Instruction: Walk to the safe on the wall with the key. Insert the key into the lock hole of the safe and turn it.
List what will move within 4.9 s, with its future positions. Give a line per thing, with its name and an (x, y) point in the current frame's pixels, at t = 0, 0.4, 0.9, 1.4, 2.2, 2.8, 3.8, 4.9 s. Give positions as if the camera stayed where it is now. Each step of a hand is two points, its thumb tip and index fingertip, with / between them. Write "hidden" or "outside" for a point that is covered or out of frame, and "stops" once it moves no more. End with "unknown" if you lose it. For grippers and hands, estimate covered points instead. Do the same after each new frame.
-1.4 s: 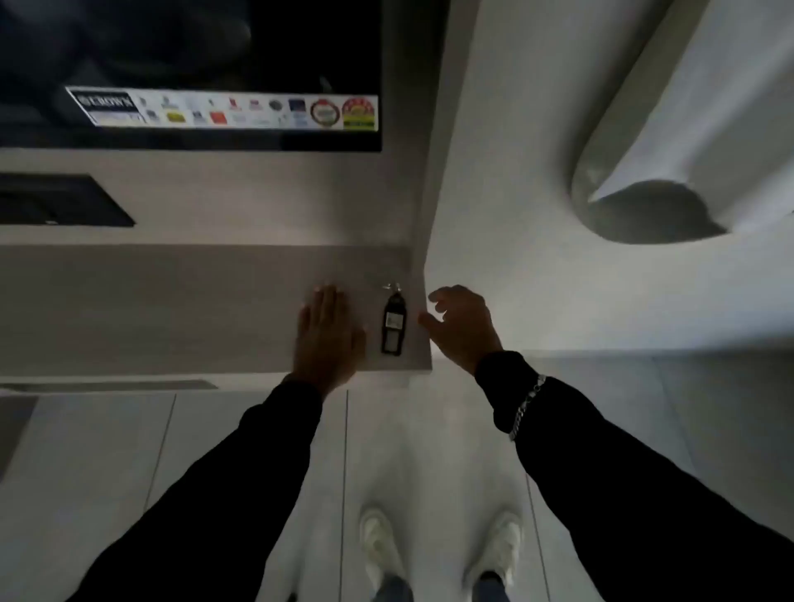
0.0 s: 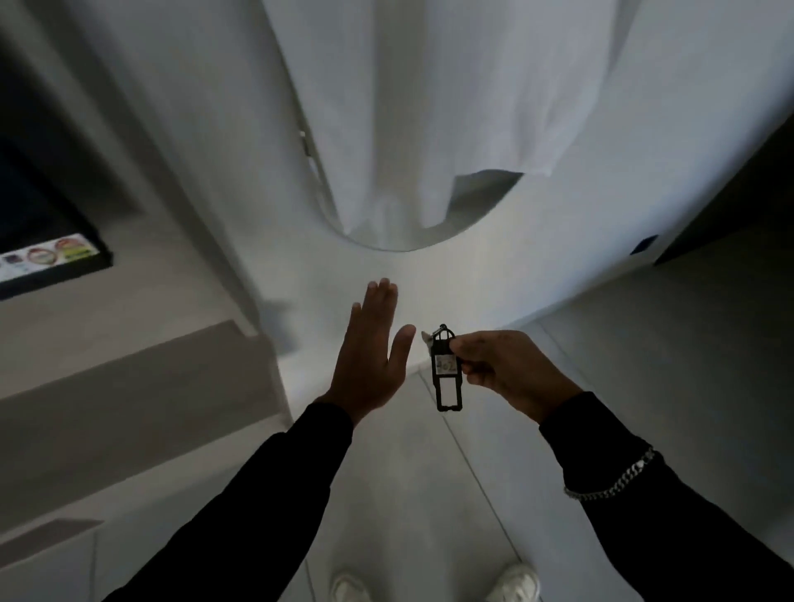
key with black plastic tag: (445, 366) (768, 331) outside outside outside outside outside outside
left hand: (399, 329)/(384, 288) (713, 296)/(692, 247) outside outside outside outside outside outside
right hand: (446, 345)/(440, 350) (771, 313)/(751, 316) outside outside outside outside outside outside

